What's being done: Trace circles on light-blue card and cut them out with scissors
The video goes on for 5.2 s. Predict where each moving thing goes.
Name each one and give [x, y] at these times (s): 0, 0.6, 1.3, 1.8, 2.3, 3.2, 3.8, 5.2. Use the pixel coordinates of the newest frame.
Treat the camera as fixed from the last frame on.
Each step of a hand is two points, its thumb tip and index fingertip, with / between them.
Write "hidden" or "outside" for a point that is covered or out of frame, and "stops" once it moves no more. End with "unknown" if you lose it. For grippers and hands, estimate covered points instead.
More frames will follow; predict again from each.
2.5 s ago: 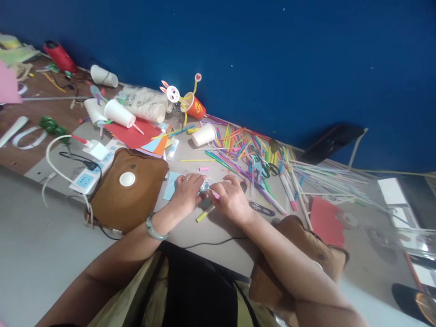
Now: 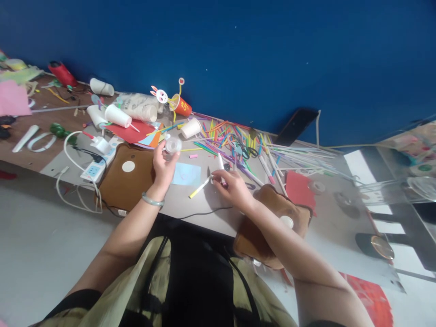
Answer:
white marker with pink end: [221, 165] [206, 172] [207, 171] [206, 172] [207, 172] [211, 172] [216, 173] [217, 176]
clear tape roll: [181, 149] [172, 136] [174, 141] stops
light-blue card: [186, 174] [186, 174] [186, 174] [186, 174] [210, 156] [208, 149] stops
right hand: [215, 180]/[211, 177] [197, 190]/[196, 180] [199, 189]/[198, 181] [201, 188]/[198, 182] [201, 187]/[198, 182] [208, 186]/[200, 180] [211, 181]/[209, 165] [215, 179]/[211, 166]

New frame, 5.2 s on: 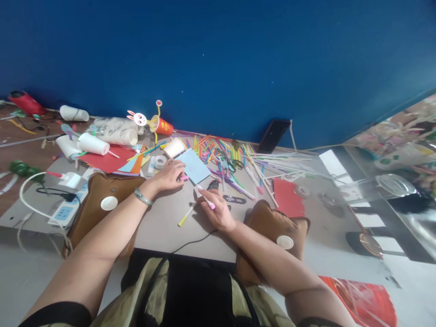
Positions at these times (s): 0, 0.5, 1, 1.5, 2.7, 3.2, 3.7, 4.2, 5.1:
white marker with pink end: [205, 199] [208, 197] [207, 196] [214, 191] [201, 189] stops
light-blue card: [194, 166] [196, 174] [195, 176] [196, 177] [184, 188] stops
pink marker cap: [185, 178] [183, 179] [184, 177] [190, 182] [179, 189] [175, 187] stops
left hand: [182, 179]/[181, 179] [184, 179]/[181, 180] [185, 178]/[183, 179] [189, 182]/[188, 183] [180, 191]/[174, 190] [172, 190]/[169, 188] [165, 191]/[166, 186] [169, 188]/[170, 185] [178, 188]/[173, 186]
right hand: [203, 202]/[197, 189] [205, 202]/[199, 193] [204, 201]/[199, 195] [213, 190]/[207, 185] [199, 205]/[191, 198] [196, 206]/[189, 200] stops

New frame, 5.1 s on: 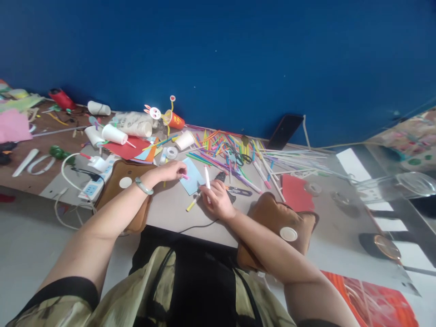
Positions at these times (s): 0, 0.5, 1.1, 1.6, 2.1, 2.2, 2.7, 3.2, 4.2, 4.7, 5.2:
left hand: [187, 177]/[183, 176] [188, 177]/[183, 176] [187, 177]/[182, 175] [187, 176]/[182, 175] [185, 175]/[181, 174] [185, 175]/[181, 173] [181, 173]/[180, 173] [182, 176]/[185, 176] [184, 169]/[188, 172] [183, 172]/[184, 175] unknown
right hand: [204, 194]/[197, 189] [199, 197]/[196, 188] stops

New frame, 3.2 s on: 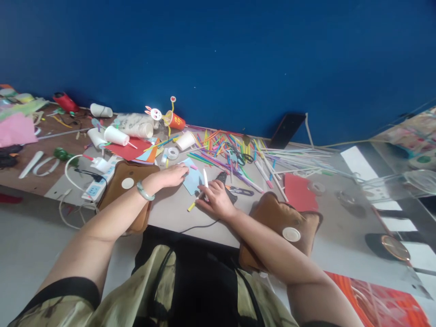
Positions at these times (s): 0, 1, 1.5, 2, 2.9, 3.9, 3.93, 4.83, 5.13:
yellow glue stick: hidden hidden hidden hidden hidden hidden hidden [178, 124] [185, 134]

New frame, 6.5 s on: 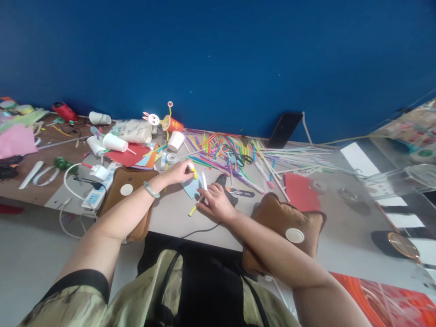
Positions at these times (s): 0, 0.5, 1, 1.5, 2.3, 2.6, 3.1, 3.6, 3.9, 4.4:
white marker with pink end: [204, 183] [204, 183] [206, 183] [208, 186] [213, 185] [210, 189] [208, 190] [207, 189] [208, 189] [210, 187]
right hand: [196, 203]/[196, 192] [196, 203]/[196, 192] [203, 197]/[196, 190] [206, 194]/[199, 186] [209, 186]/[207, 184] [206, 188]/[203, 188] [205, 190]/[201, 187] [204, 190]/[200, 187] [204, 189]/[201, 187] [206, 187]/[204, 186]

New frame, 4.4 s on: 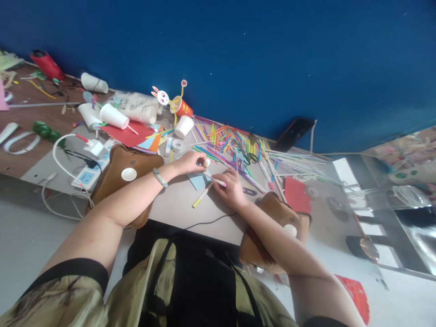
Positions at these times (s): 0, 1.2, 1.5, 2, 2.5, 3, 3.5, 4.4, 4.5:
white marker with pink end: [217, 181] [222, 166] [224, 164] [221, 159] [215, 151] [203, 146] [201, 144] [200, 178] [200, 177]
right hand: [214, 180]/[211, 179] [218, 166]/[218, 168] [219, 164]/[218, 167] [217, 160]/[216, 164] [210, 154]/[212, 161] [202, 155]/[207, 159] [201, 154]/[206, 156] [197, 190]/[200, 186] [196, 190]/[199, 185]

